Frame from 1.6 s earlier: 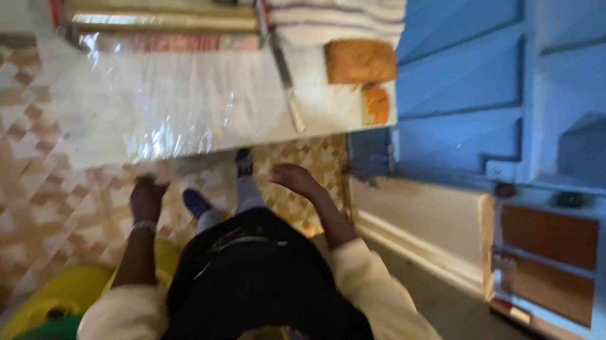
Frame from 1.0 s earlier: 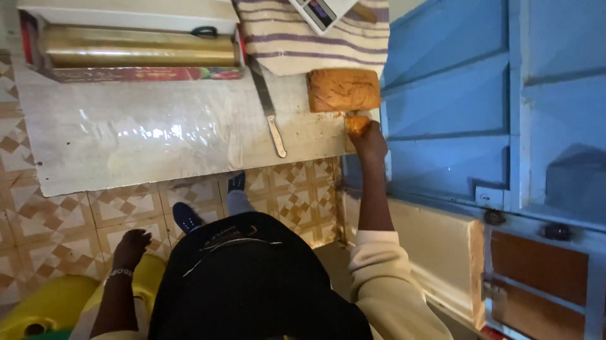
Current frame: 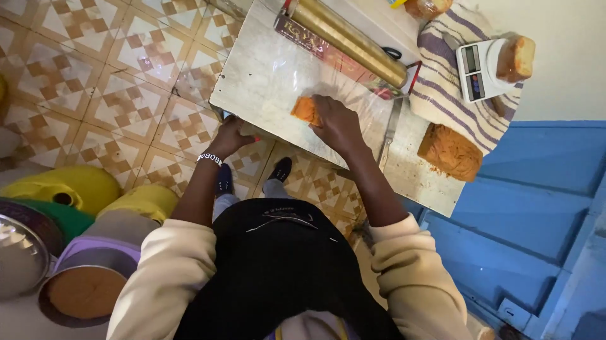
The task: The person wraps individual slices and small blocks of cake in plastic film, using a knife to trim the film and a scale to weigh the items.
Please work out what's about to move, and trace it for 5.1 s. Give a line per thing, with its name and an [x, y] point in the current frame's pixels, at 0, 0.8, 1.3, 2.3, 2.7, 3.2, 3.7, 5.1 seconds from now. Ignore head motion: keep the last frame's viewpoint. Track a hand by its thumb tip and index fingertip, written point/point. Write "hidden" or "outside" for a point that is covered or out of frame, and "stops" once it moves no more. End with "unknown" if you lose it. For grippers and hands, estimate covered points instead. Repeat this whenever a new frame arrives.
small orange cake slice: [307, 110] [314, 111] [314, 111] [308, 132] [302, 128] [299, 129] [311, 136] [314, 120]
clear plastic film sheet: [303, 99] [304, 114] [318, 134] [321, 107] [314, 107] [318, 105] [320, 103] [326, 99]
left hand: [260, 139]/[251, 119] [270, 142]/[265, 139] [264, 171]/[264, 174] [300, 104]/[307, 108] [277, 99]/[289, 97] [299, 116]/[298, 104] [304, 153]/[332, 121] [320, 110]/[308, 83]
right hand: [312, 127]/[313, 99] [316, 169]/[329, 165] [328, 201]/[321, 204] [352, 133]/[335, 122] [349, 137]/[338, 122] [345, 137]/[335, 125] [367, 139]/[362, 128] [341, 119]/[339, 114]

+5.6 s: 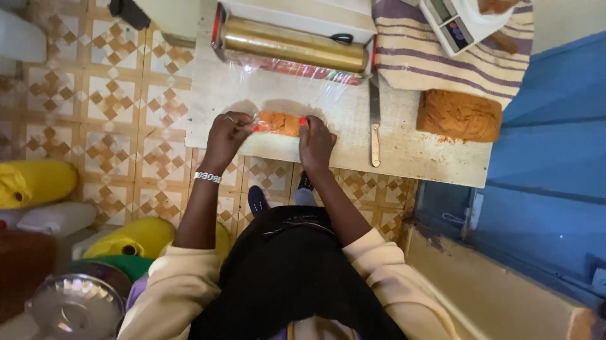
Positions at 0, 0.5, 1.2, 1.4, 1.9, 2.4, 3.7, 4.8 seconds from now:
small orange cake slice: [278, 124] [278, 127] [293, 127] [294, 127] [293, 125] [283, 122] [283, 122] [286, 115]
long knife with pale handle: [375, 121] [375, 121] [375, 121] [375, 121] [374, 108] [381, 159] [393, 120] [389, 127]
left hand: [259, 130]/[253, 122] [252, 129]/[248, 125] [297, 140]/[296, 115] [296, 141]/[296, 115] [292, 144]/[295, 114] [269, 146]/[251, 118] [252, 130]/[249, 127] [275, 138]/[261, 116]
right hand: [303, 122]/[304, 120] [304, 122]/[305, 119] [306, 127]/[307, 122] [313, 139]/[320, 125] [367, 135]/[383, 110] [378, 180]/[388, 162] [390, 142]/[400, 126] [283, 143]/[300, 125]

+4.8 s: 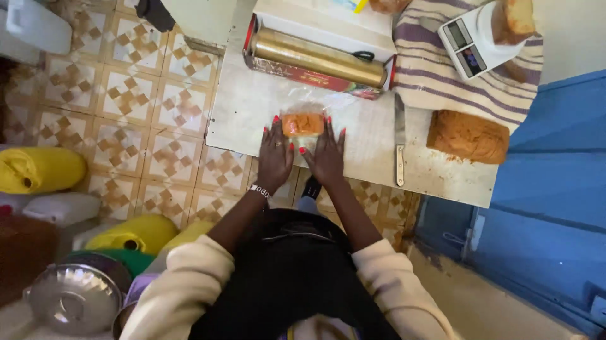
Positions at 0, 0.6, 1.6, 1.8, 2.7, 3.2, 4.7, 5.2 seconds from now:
small orange cake slice: [303, 125] [254, 155] [253, 193] [287, 195] [424, 119] outside outside outside
clear plastic film sheet: [303, 118] [257, 144] [254, 191] [287, 193] [423, 119] outside outside outside
left hand: [292, 146]/[281, 123] [220, 162]/[224, 134] [230, 189]/[244, 145] [263, 182]/[291, 152] [435, 90]/[439, 102] outside [164, 156]/[151, 143] [215, 145]/[214, 133]
right hand: [298, 151]/[315, 136] [271, 182]/[282, 142] [242, 234]/[275, 175] [266, 225]/[315, 178] [484, 234]/[481, 221] [500, 271]/[494, 263] [367, 200]/[363, 184] [378, 217]/[373, 200]

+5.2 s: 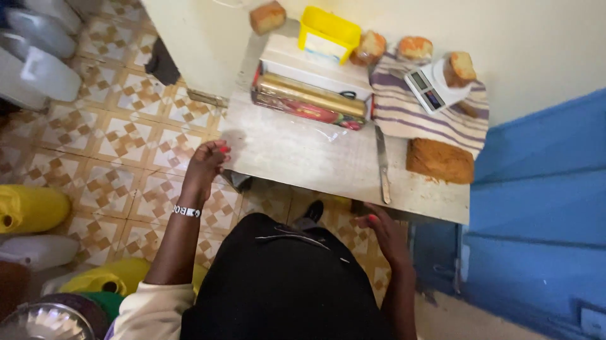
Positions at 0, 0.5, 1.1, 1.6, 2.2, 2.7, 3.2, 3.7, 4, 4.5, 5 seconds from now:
clear plastic film sheet: hidden [304, 116] [305, 119] [307, 123] [306, 126] [308, 126] [309, 122] [320, 92] [317, 93] [316, 100] [320, 93]
left hand: [223, 157]/[222, 147] [259, 109]/[255, 109] [266, 114]/[263, 113] [265, 120]/[265, 120] [258, 125]/[258, 126] [257, 123]/[256, 124] [253, 119]/[255, 118] [267, 76]/[269, 76] [264, 76]/[265, 76] [269, 88]/[270, 90] [274, 78]/[274, 81]
right hand: [371, 216]/[365, 205] [397, 163]/[387, 144] [343, 137]/[341, 139] [348, 146]/[343, 147] [349, 151]/[342, 152] [357, 152]/[348, 154] [364, 148]/[357, 150] [380, 107]/[377, 109] [375, 102]/[375, 105] [365, 119]/[365, 116] [361, 106]/[358, 106]

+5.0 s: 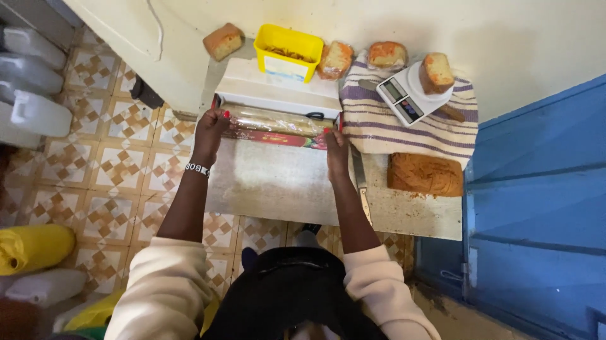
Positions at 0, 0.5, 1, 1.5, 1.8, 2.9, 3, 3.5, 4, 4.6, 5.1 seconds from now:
roll of plastic film: [278, 122] [278, 122] [278, 120] [272, 122] [268, 128] [266, 135] [264, 138] [266, 135] [275, 118] stops
clear plastic film sheet: [278, 123] [279, 116] [278, 110] [279, 102] [286, 87] [298, 95] [292, 130] [209, 329] [240, 243] [267, 188] [267, 175]
left hand: [227, 112]/[228, 116] [221, 101]/[222, 103] [215, 95]/[215, 95] [208, 72]/[206, 63] [195, 27]/[195, 36] [123, 61]/[118, 92] [111, 145]/[121, 139] [166, 339]/[165, 338] [202, 305]/[202, 307] [223, 254]/[220, 254] [226, 245]/[224, 246]
right hand: [325, 131]/[322, 132] [339, 122]/[338, 124] [346, 116]/[346, 116] [358, 99]/[357, 100] [391, 64]/[387, 74] [493, 130]/[475, 154] [475, 222]/[460, 221] outside [315, 315]/[315, 325] [304, 262]/[305, 264] [302, 255]/[304, 256]

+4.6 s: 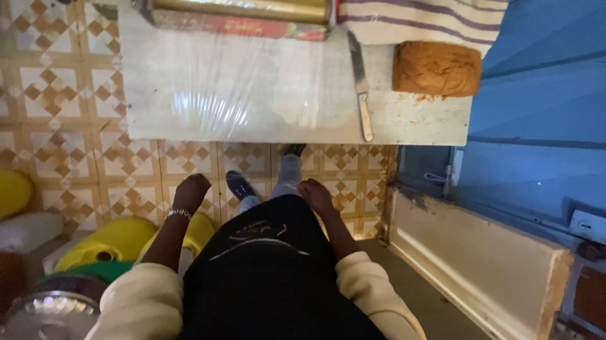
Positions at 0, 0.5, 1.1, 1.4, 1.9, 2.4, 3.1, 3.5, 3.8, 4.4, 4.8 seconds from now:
thick yellow cake slice with brown crust: hidden hidden hidden hidden hidden hidden hidden [469, 83] [467, 75] [455, 73] [473, 91]
clear plastic film sheet: [248, 109] [245, 91] stops
left hand: [208, 187]/[204, 188] [208, 177]/[207, 178] [207, 201]/[201, 195] [191, 205]/[188, 212] [188, 221]/[189, 225] [186, 218]/[189, 218] [188, 219]/[198, 220] [159, 170]/[163, 171] [227, 170]/[224, 163] [238, 217]/[222, 206] [265, 202]/[249, 195]
right hand: [298, 186]/[299, 188] [295, 179]/[296, 179] [333, 198]/[334, 199] [348, 208]/[347, 210] [342, 214]/[339, 214] [344, 222]/[339, 222] [352, 220]/[354, 213] [475, 144]/[500, 131] [471, 112]/[507, 55] [461, 102]/[478, 44] [486, 119]/[508, 67]

